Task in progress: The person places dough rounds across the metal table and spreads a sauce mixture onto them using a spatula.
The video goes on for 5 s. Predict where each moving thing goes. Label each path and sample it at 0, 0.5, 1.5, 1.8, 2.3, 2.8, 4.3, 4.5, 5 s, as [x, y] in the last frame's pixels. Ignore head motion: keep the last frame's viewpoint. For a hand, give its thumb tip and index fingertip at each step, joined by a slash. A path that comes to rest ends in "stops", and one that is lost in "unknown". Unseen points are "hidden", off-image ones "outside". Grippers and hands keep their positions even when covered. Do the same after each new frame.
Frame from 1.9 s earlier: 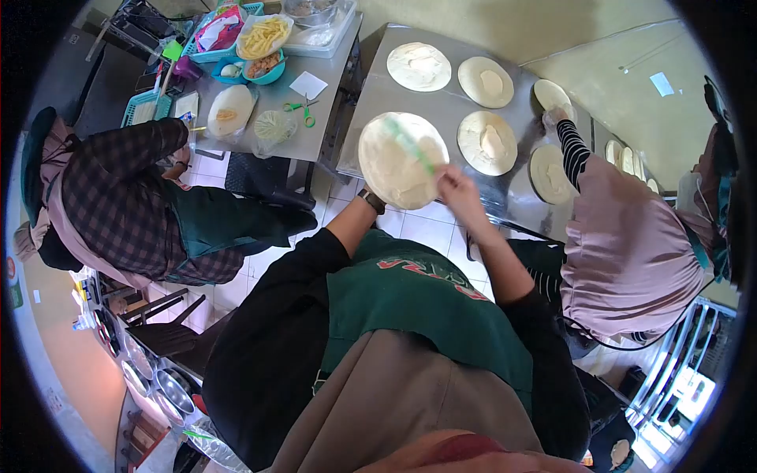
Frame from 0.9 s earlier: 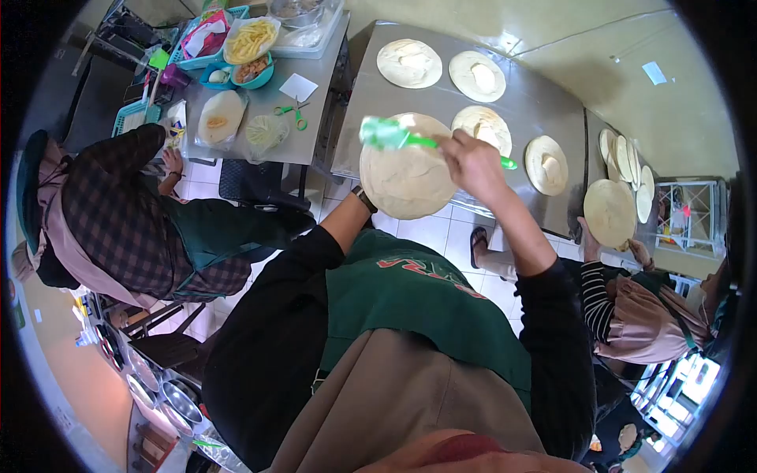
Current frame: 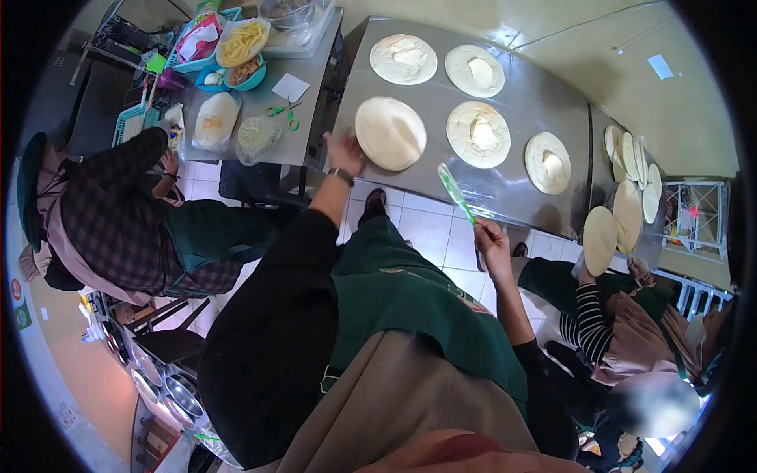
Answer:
green spatula: [465, 209] [461, 177] [488, 125] [492, 107] [432, 166] [484, 166] [484, 168] [449, 197] [437, 178]
dough round with white sauce: [403, 59] [403, 59] [415, 24] hidden hidden hidden hidden hidden [432, 153]
left hand: [330, 131]/[354, 128] [354, 75]/[364, 81] [389, 20]/[402, 20] unknown
right hand: [475, 229]/[471, 224] [470, 194]/[467, 190] [497, 144]/[493, 141] [501, 119]/[496, 119] [451, 169]/[448, 166] [488, 190]/[485, 186] [493, 187]/[492, 179] [461, 216]/[461, 213] [455, 195]/[456, 191]

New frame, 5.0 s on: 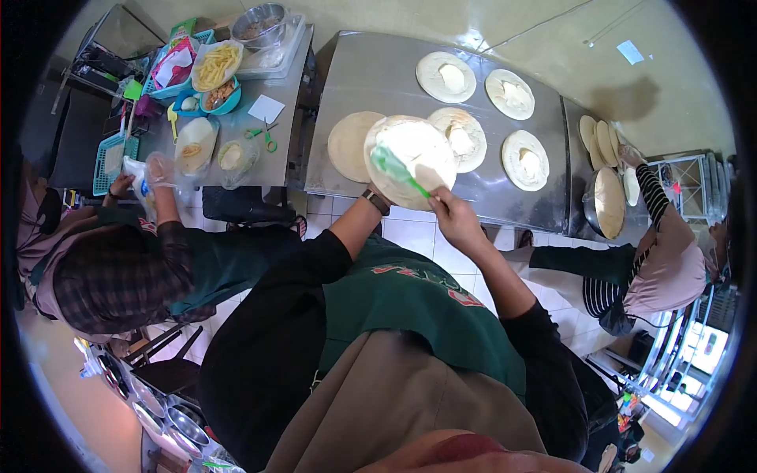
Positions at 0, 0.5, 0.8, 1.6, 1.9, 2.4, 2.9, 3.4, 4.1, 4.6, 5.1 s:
green spatula: [418, 187] [434, 182] [461, 137] [446, 167] [433, 204] [453, 199] [472, 162] [452, 153] [475, 165] [466, 109] [453, 132]
dough round with white sauce: [410, 162] [411, 158] [412, 159] [400, 148] [387, 147] [383, 152] [365, 135] [392, 143] [392, 145] [398, 151] [406, 157]
left hand: [388, 146]/[416, 141] [376, 140]/[406, 135] [384, 137]/[417, 133] [371, 133]/[404, 129] [360, 132]/[393, 128] [360, 137]/[392, 135] [353, 125]/[384, 124] [366, 121]/[397, 121] [368, 133]/[399, 136] unknown
right hand: [437, 201]/[437, 197] [464, 192]/[457, 177] [473, 154]/[473, 147] [455, 197]/[452, 197] [455, 217]/[454, 213] [466, 211]/[464, 208] [477, 172]/[479, 174] [459, 155]/[452, 160] [491, 187]/[485, 169] [474, 130]/[471, 115] [476, 145]/[476, 139]

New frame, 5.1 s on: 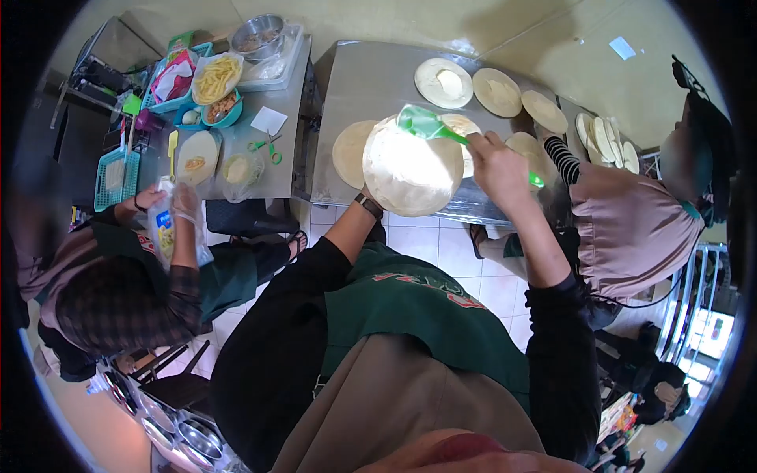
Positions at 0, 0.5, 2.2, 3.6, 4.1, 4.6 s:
green spatula: [459, 138] [467, 199] [420, 187] [472, 198] [442, 174] [425, 169]
dough round with white sauce: [413, 164] [395, 152] hidden hidden hidden [420, 166]
left hand: [386, 143]/[416, 139] [371, 139]/[401, 133] unknown
right hand: [482, 150]/[482, 144] [494, 209]/[490, 206] [442, 195]/[440, 189] [494, 213]/[492, 212] [457, 197]/[453, 195] [448, 179]/[446, 175]

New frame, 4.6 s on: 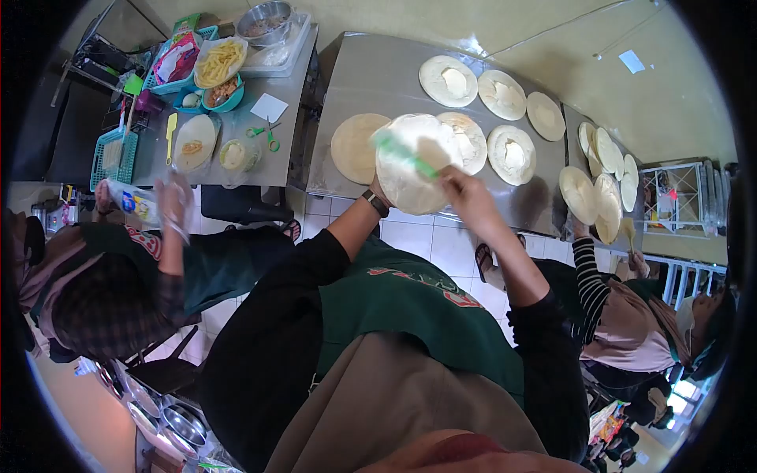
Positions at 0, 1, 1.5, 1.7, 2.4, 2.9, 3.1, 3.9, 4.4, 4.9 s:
green spatula: [423, 167] [487, 111] [469, 135] [489, 157] [436, 206] [437, 223] [469, 167] [443, 171] [415, 176] [451, 214]
dough round with white sauce: [419, 163] hidden hidden hidden hidden hidden hidden hidden hidden [402, 159]
right hand: [446, 179]/[444, 174] [495, 120]/[496, 116] [487, 149]/[489, 145] [498, 165]/[501, 162] [451, 218]/[450, 215] [457, 227]/[453, 227] [483, 187]/[479, 187] [448, 202]/[443, 203] [436, 188]/[432, 188] [467, 219]/[466, 215]

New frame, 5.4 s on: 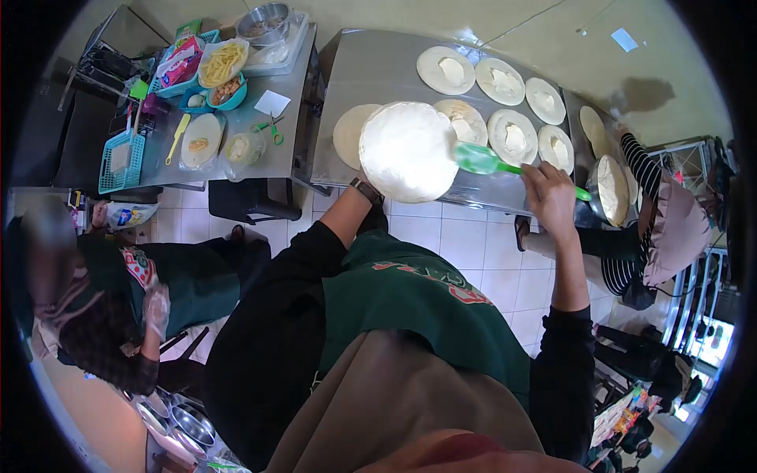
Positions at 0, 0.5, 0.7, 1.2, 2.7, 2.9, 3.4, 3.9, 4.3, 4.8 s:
green spatula: [512, 169] [506, 159] [502, 203] [445, 193] [446, 71] [427, 52] [471, 78] [493, 138] [491, 151] [504, 154]
dough round with white sauce: [409, 151] [433, 173] [423, 163] [428, 153] [372, 83] [384, 84] [384, 72] [384, 62] [382, 50] [382, 50]
left hand: [381, 130]/[413, 129] [414, 144]/[446, 145] [409, 141]/[440, 141] [414, 131]/[439, 132] [336, 78]/[362, 69] [348, 70]/[374, 65] unknown
right hand: [528, 181]/[528, 172] [519, 170]/[520, 166] [513, 217]/[514, 214] [460, 209]/[457, 209] [462, 72]/[458, 66] [443, 54]/[438, 46] [483, 82]/[485, 83] [504, 142]/[505, 143] [502, 155]/[503, 156] [515, 160]/[515, 160]

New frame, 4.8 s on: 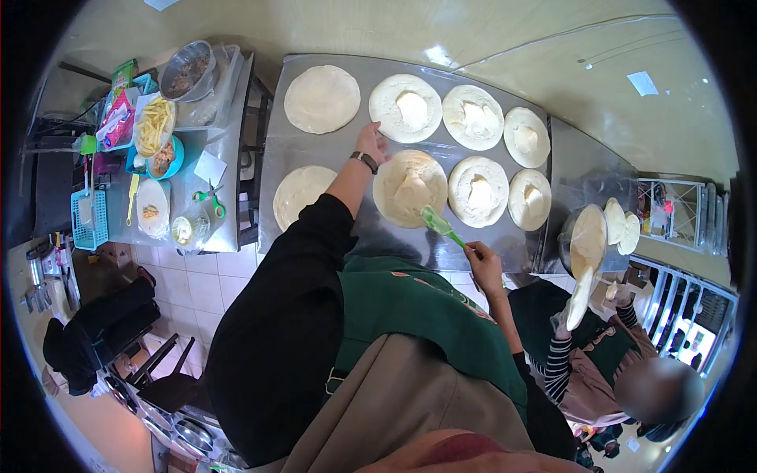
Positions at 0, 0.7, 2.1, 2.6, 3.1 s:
green spatula: [457, 239] [491, 209] [412, 219] [418, 163] [383, 230]
dough round with white sauce: [405, 108] [396, 92] hidden hidden [370, 150]
left hand: [377, 121]/[380, 129] [339, 91]/[372, 79] unknown
right hand: [467, 250]/[468, 246] [497, 227]/[492, 224] [436, 221]/[429, 213] [429, 179]/[427, 169] [402, 246]/[403, 242]

